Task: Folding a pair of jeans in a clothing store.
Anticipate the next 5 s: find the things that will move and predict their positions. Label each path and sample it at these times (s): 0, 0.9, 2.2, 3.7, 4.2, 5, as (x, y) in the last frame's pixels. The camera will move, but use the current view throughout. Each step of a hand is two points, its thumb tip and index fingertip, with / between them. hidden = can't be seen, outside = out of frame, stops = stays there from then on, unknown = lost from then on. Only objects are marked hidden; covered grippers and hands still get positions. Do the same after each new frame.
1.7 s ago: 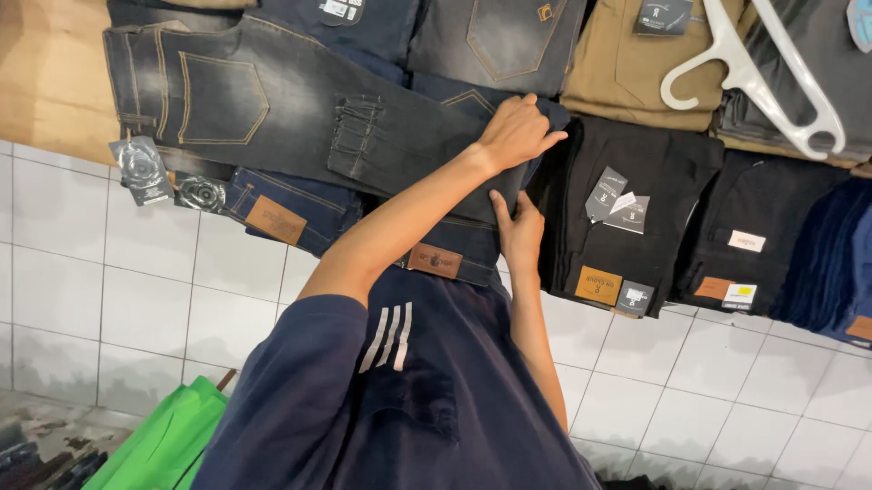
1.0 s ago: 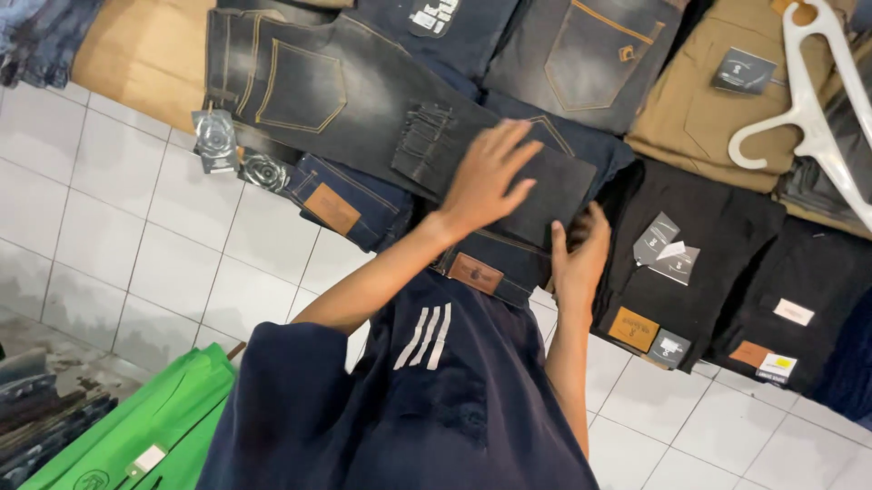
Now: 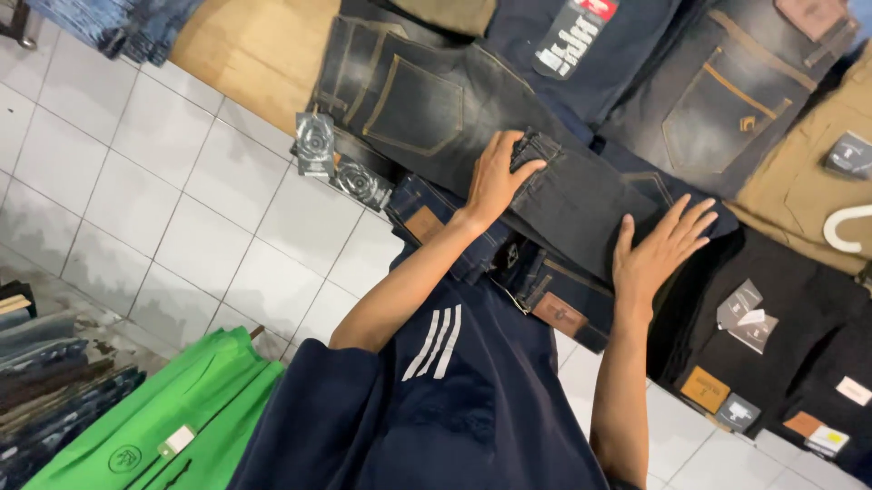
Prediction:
faded dark gray jeans with orange stitching: (490, 132) (486, 133) (497, 147) (533, 149) (544, 153) (483, 139)
left hand: (545, 163)/(523, 137) (525, 162)/(511, 137) (674, 246)/(691, 217) (762, 219)/(732, 210) (718, 205)/(720, 191) (349, 115)/(352, 132)
right hand: (626, 216)/(686, 195) (633, 224)/(687, 215) (651, 282)/(653, 292) (669, 289)/(655, 309) (679, 294)/(683, 293) (487, 202)/(509, 157)

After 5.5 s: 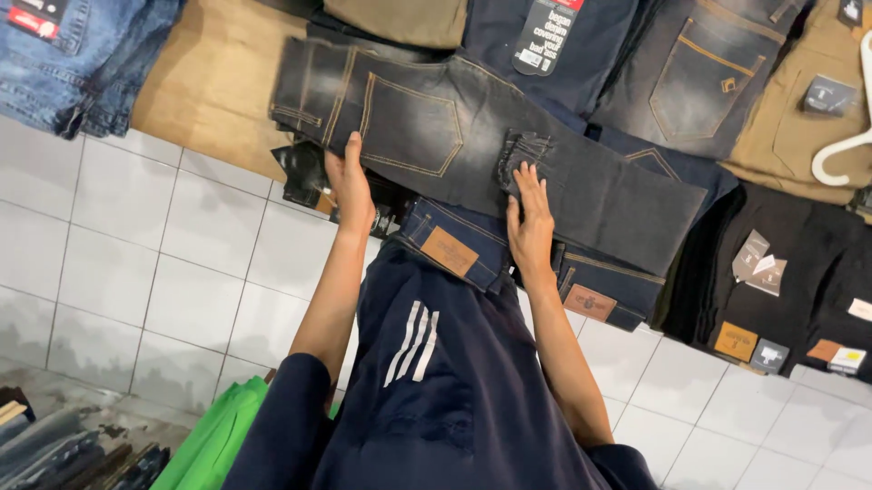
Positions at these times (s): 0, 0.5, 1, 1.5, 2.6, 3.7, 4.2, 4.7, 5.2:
faded dark gray jeans with orange stitching: (484, 143) (563, 139) (600, 175) (622, 187) (654, 178) (620, 186) (629, 184) (603, 168) (602, 183)
left hand: (354, 130)/(340, 125) (547, 224)/(539, 198) (523, 166)/(507, 146) (554, 174)/(534, 141) (540, 152)/(547, 107) (572, 150)/(527, 146) (584, 177)/(559, 153) (530, 162)/(491, 126) (553, 116)/(569, 83)
right hand: (512, 197)/(513, 169) (552, 205)/(562, 189) (669, 224)/(640, 198) (679, 242)/(687, 221) (654, 220)/(712, 160) (689, 242)/(706, 226) (687, 212)/(696, 212) (657, 209)/(696, 198) (558, 147)/(591, 106)

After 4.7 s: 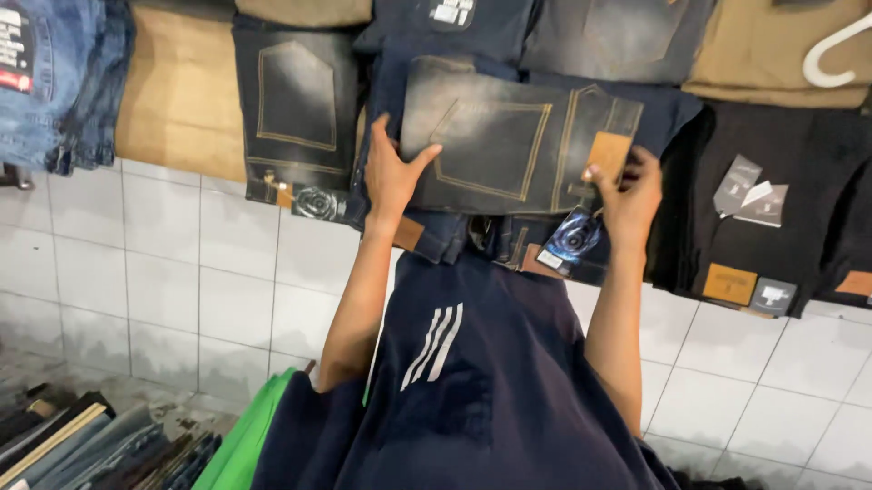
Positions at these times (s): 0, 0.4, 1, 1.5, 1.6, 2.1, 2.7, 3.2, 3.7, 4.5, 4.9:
faded dark gray jeans with orange stitching: (515, 146) (511, 161) (499, 158) (500, 156) (499, 155) (494, 160) (501, 163) (493, 161) (473, 164) stops
left hand: (435, 153)/(390, 126) (453, 103)/(459, 67) (448, 100)/(453, 86) (460, 74)/(446, 82) (455, 74)/(441, 79) (443, 78)/(425, 84) (452, 89)/(444, 81) (458, 77)/(441, 76) (413, 99)/(380, 68) (407, 203)/(393, 176) (404, 206)/(391, 182)
right hand: (589, 177)/(629, 158) (455, 134)/(472, 87) (464, 133)/(477, 98) (469, 131)/(478, 100) (470, 130)/(479, 99) (393, 163)/(404, 118) (419, 237)/(410, 235) (421, 217)/(406, 227) (395, 244)/(386, 255) (394, 131)/(395, 88) (409, 124)/(401, 89)

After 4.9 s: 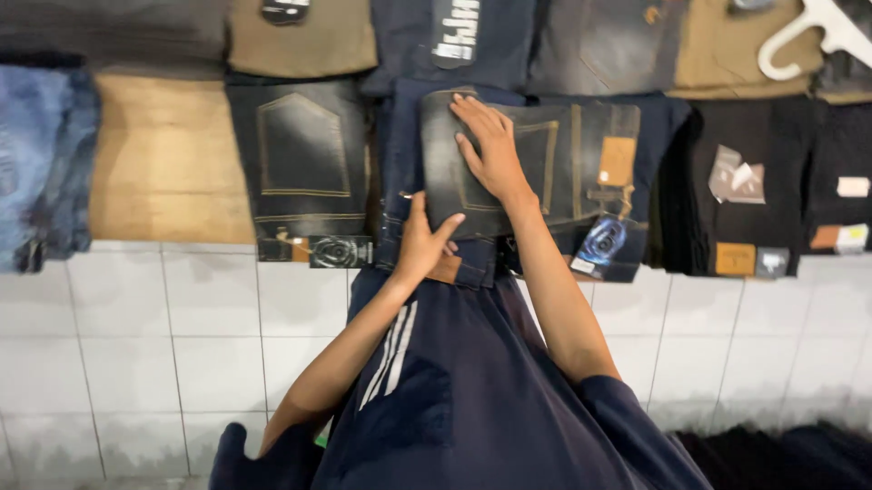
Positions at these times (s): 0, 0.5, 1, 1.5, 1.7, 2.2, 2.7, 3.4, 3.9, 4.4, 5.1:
faded dark gray jeans with orange stitching: (529, 163) (522, 160) (525, 166) (562, 176) (538, 180) (550, 174) (535, 163) (539, 165) (556, 148) (549, 163) (543, 165)
left hand: (460, 219)/(436, 198) (470, 188)/(430, 169) (469, 184)/(432, 176) (482, 197)/(449, 180) (480, 200)/(439, 174) (482, 112)/(473, 83) (499, 136)/(487, 111) (466, 157)/(433, 148) (476, 156)/(446, 133) (507, 142)/(502, 100) (484, 183)/(450, 185)
right hand: (460, 138)/(453, 105) (610, 168)/(630, 176) (622, 171)/(635, 179) (650, 176)/(660, 193) (623, 172)/(637, 190) (607, 147)/(623, 120) (485, 111)/(495, 112) (494, 95)/(489, 104) (503, 97)/(511, 82) (562, 167)/(577, 121) (630, 156)/(634, 168)

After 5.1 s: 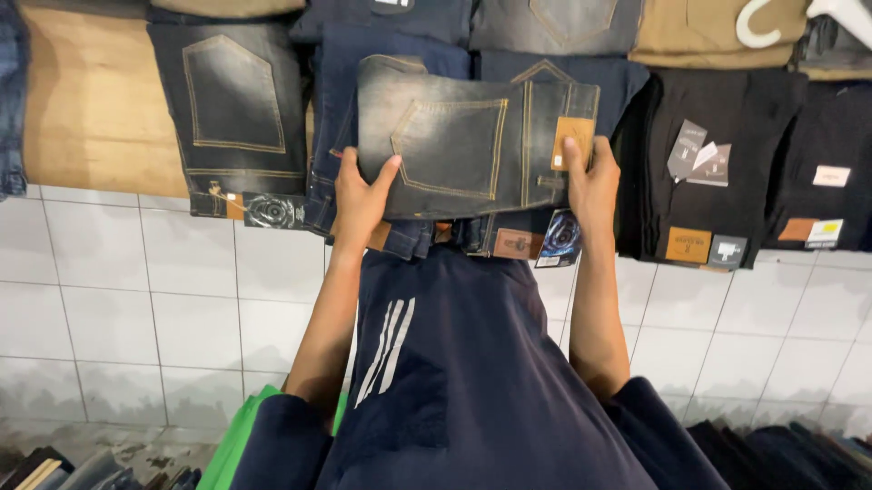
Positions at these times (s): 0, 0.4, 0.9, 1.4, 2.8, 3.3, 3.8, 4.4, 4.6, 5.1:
faded dark gray jeans with orange stitching: (474, 144) (485, 142) (483, 145) (488, 149) (492, 164) (484, 151) (483, 148) (486, 146) (480, 147) (480, 150)
left hand: (405, 160)/(374, 159) (410, 157)/(367, 133) (396, 213)/(390, 186) (404, 226)/(395, 193) (437, 94)/(433, 83) (438, 83)/(427, 86) (414, 77)/(410, 63) (407, 76)/(404, 78) (428, 77)/(420, 78) (431, 78)/(423, 62)
right hand: (569, 141)/(577, 154) (574, 147)/(590, 158) (565, 169)/(587, 181) (573, 173)/(592, 183) (452, 101)/(459, 94) (452, 84)/(457, 72) (435, 81)/(440, 90) (427, 76)/(439, 87) (431, 72)/(438, 91) (469, 82)/(462, 72)

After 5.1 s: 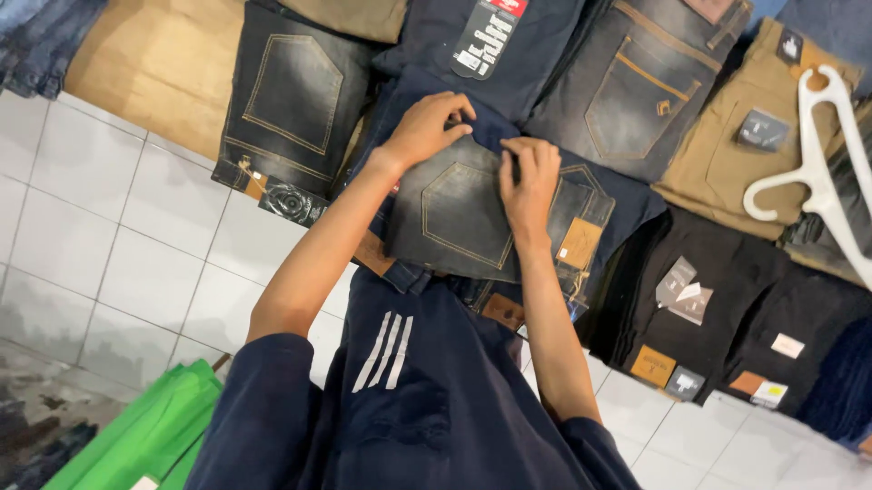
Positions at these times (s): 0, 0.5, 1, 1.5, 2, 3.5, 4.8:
faded dark gray jeans with orange stitching: (493, 212) (489, 210) (486, 213) (489, 212) (483, 209) (437, 136) (442, 127)
left hand: (469, 133)/(466, 116) (459, 125)/(441, 128) (479, 146)/(456, 140) (473, 126)/(457, 107) (436, 222)/(413, 171) (410, 84)/(369, 25) (431, 220)/(400, 178)
right hand: (503, 153)/(500, 143) (534, 199)/(567, 168) (571, 229)/(594, 227) (572, 232)/(590, 230) (419, 170)/(428, 129) (443, 239)/(439, 241) (503, 230)/(498, 219)

